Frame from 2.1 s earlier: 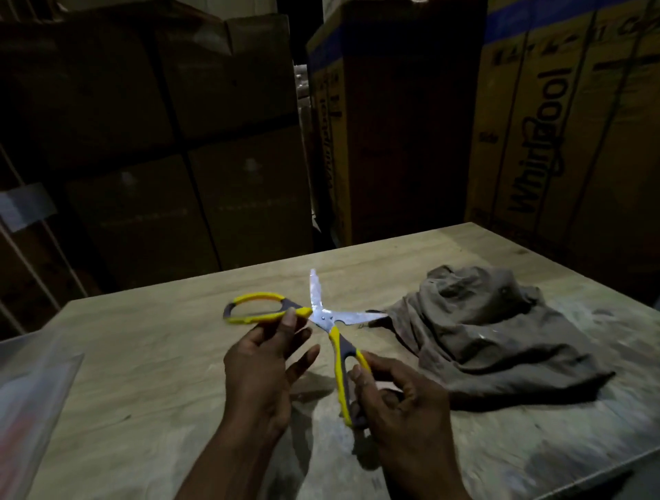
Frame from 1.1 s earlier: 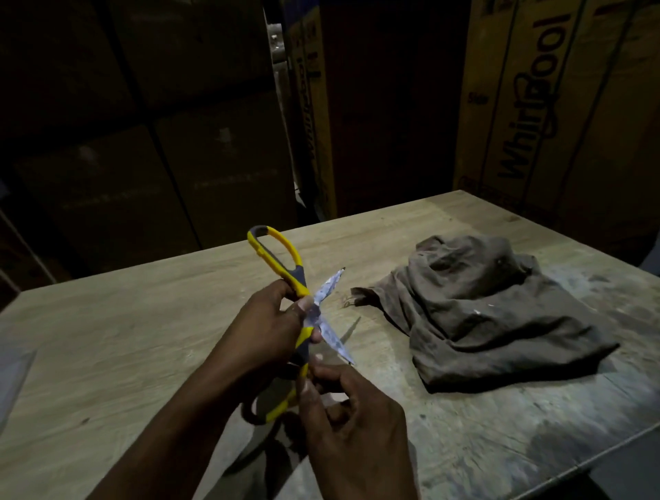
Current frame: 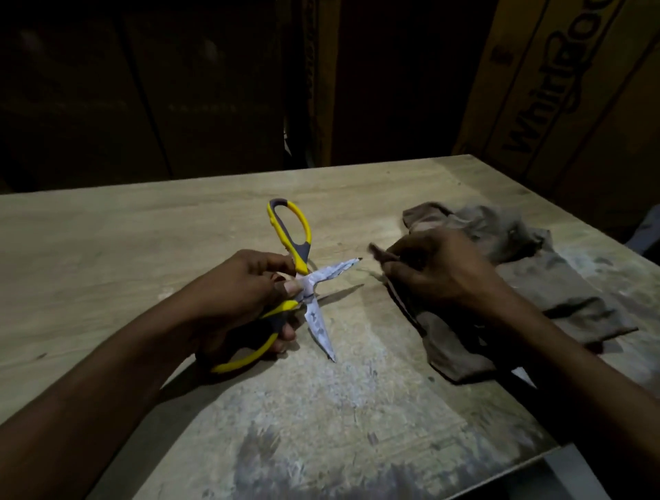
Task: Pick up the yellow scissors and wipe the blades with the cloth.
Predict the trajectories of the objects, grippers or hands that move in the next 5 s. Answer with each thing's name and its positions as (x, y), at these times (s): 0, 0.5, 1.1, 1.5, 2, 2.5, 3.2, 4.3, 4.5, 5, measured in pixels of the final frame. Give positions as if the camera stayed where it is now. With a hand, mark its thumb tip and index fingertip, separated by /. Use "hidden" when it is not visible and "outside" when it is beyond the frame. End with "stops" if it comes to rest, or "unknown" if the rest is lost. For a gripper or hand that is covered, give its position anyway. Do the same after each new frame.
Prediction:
yellow-handled scissors: (306, 286) (298, 287) (292, 279) (299, 290) (301, 293) (349, 295) (333, 283) (286, 307) stops
grey-brown cloth: (500, 283) (437, 311) (440, 306) (452, 301) (505, 284) (491, 292) (508, 313) (413, 276) (407, 286) (422, 280)
left hand: (298, 283)/(308, 292) (297, 292)/(311, 294) (294, 282)/(300, 294) (293, 294)/(299, 306) (300, 298)/(304, 307) (349, 303)/(355, 305) (329, 290)/(336, 292) (283, 323)/(294, 321) (284, 323)/(299, 318) (281, 327)/(292, 323)
right hand: (388, 262)/(388, 262) (315, 292)/(305, 271) (330, 327)/(317, 261) (338, 314)/(318, 256) (411, 274)/(396, 216) (612, 277)/(624, 284) (545, 204)/(544, 201) (340, 329)/(316, 278) (332, 334)/(302, 286) (324, 325)/(309, 273)

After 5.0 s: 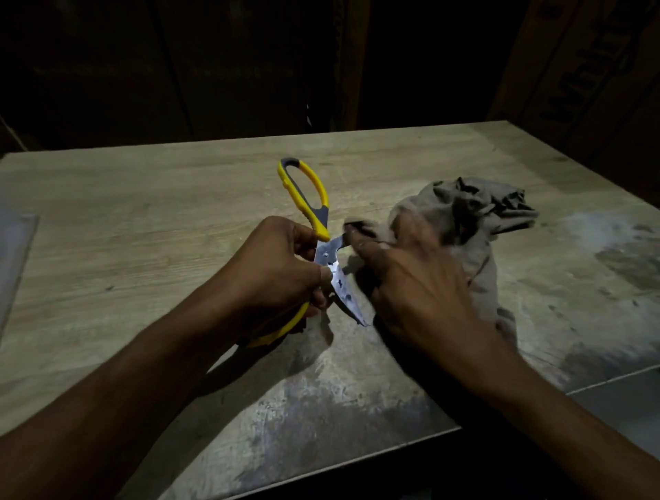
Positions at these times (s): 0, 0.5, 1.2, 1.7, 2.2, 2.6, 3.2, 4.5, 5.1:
yellow-handled scissors: (327, 253) (323, 257) (324, 253) (344, 231) (363, 230) (355, 253) (344, 253) (341, 260) (338, 259)
grey-brown cloth: (462, 229) (466, 231) (483, 219) (471, 256) (566, 227) (533, 300) (499, 306) (513, 290) (474, 317)
left hand: (324, 270)/(334, 267) (317, 275)/(328, 277) (324, 266)/(331, 260) (343, 252)/(354, 236) (361, 249)/(372, 230) (346, 276)/(363, 252) (336, 272)/(355, 260) (317, 285)/(343, 247) (309, 277)/(341, 244)
right hand: (362, 273)/(348, 223) (373, 265)/(357, 217) (411, 245)/(397, 197) (541, 236)/(548, 263) (653, 138)/outside (399, 258)/(380, 214) (394, 295)/(370, 244) (413, 273)/(376, 251) unknown

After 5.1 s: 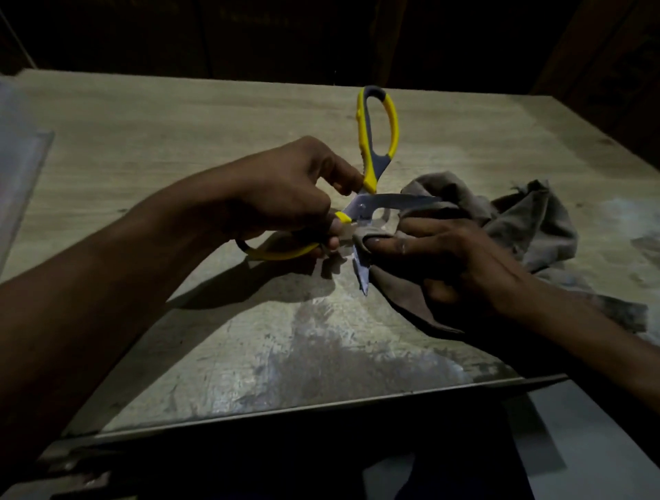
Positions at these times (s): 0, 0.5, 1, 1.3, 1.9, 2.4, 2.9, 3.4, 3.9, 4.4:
yellow-handled scissors: (360, 207) (363, 203) (366, 203) (354, 193) (351, 190) (346, 193) (340, 157) (352, 159) (341, 176) (342, 164)
grey-brown cloth: (498, 276) (462, 294) (502, 264) (438, 304) (435, 320) (453, 318) (503, 257) (561, 227) (558, 259) (491, 240)
left hand: (327, 223)/(364, 193) (331, 228)/(369, 190) (337, 225)/(374, 178) (329, 215)/(368, 170) (320, 212)/(356, 166) (323, 211)/(355, 171) (330, 195)/(356, 155) (339, 199)/(367, 158) (332, 212)/(351, 170) (333, 212)/(367, 165)

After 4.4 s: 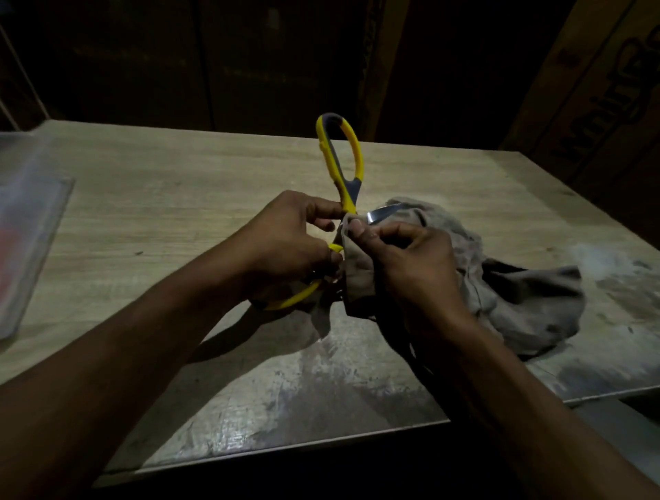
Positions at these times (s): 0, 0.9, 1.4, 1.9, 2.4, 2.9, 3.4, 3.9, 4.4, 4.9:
yellow-handled scissors: (344, 216) (344, 223) (340, 229) (330, 231) (339, 192) (385, 242) (384, 249) (363, 224) (342, 219) (338, 219)
grey-brown cloth: (474, 283) (481, 277) (496, 273) (475, 269) (552, 256) (526, 261) (501, 249) (511, 256) (514, 288) (499, 260)
left hand: (336, 257)/(366, 218) (332, 261)/(358, 209) (329, 255)/(349, 207) (322, 256)/(339, 223) (342, 225)/(352, 189) (388, 275)/(390, 239) (390, 285)/(394, 251) (365, 256)/(370, 221) (340, 254)/(348, 206) (333, 247)/(350, 209)
right hand: (361, 222)/(360, 243) (343, 239)/(367, 257) (361, 278)/(397, 288) (340, 278)/(375, 273) (450, 228)/(447, 237) (627, 315)/(644, 332) (493, 259)/(524, 286) (558, 159)/(564, 171) (407, 250)/(391, 208) (404, 238)/(400, 210)

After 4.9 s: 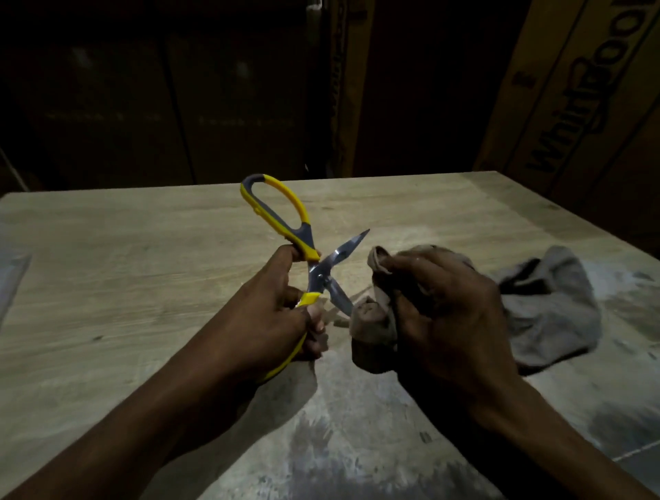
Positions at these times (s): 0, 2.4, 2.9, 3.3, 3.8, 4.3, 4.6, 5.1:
yellow-handled scissors: (319, 274) (315, 277) (296, 274) (299, 275) (302, 273) (308, 273) stops
grey-brown cloth: (500, 304) hidden (417, 302) (432, 289) (433, 304) (437, 305) (437, 301) (449, 311)
left hand: (317, 305)/(330, 262) (294, 306)/(323, 249) (282, 301)/(310, 254) (286, 301)/(310, 246) (297, 300)/(321, 242) (304, 299)/(321, 235) (302, 299)/(321, 238) (304, 303)/(323, 241)

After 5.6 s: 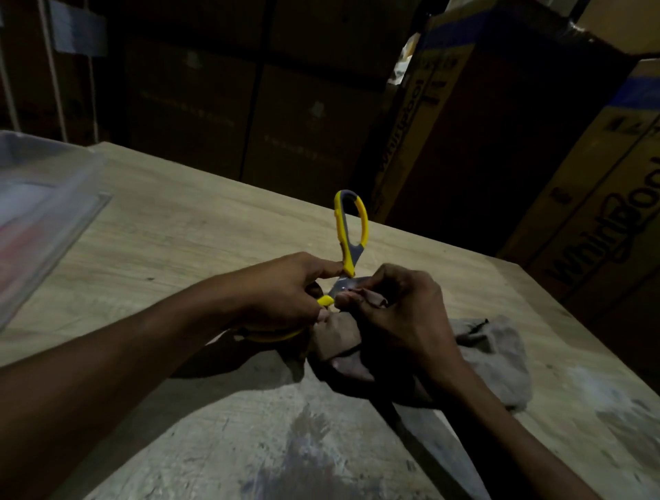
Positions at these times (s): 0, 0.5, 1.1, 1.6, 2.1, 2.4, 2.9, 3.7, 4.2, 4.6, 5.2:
yellow-handled scissors: (342, 287) (338, 255) (352, 256) (356, 274) (349, 288) (347, 282) (345, 286) (344, 289) (352, 291) (346, 295) (344, 295)
grey-brown cloth: (459, 356) (484, 363) (463, 365) (486, 351) (406, 365) (388, 370) (391, 374) (437, 402) (440, 409) (414, 398) (434, 409)
left hand: (326, 310)/(357, 267) (329, 281)/(350, 243) (353, 283)/(355, 237) (348, 317)/(363, 256) (337, 317)/(361, 262) (335, 327)/(341, 319) (336, 318)/(335, 323) (330, 313)/(330, 325) (337, 317)/(340, 321) (328, 320)/(330, 330) (331, 319)/(325, 335)
right hand: (338, 299)/(357, 302) (401, 331)/(414, 322) (569, 385)/(589, 424) (562, 259)/(572, 264) (377, 306)/(394, 275) (356, 301)/(357, 283) (353, 302)/(358, 286) (377, 352)/(384, 349) (366, 362)/(374, 355) (346, 337)/(362, 335) (369, 326)/(378, 325)

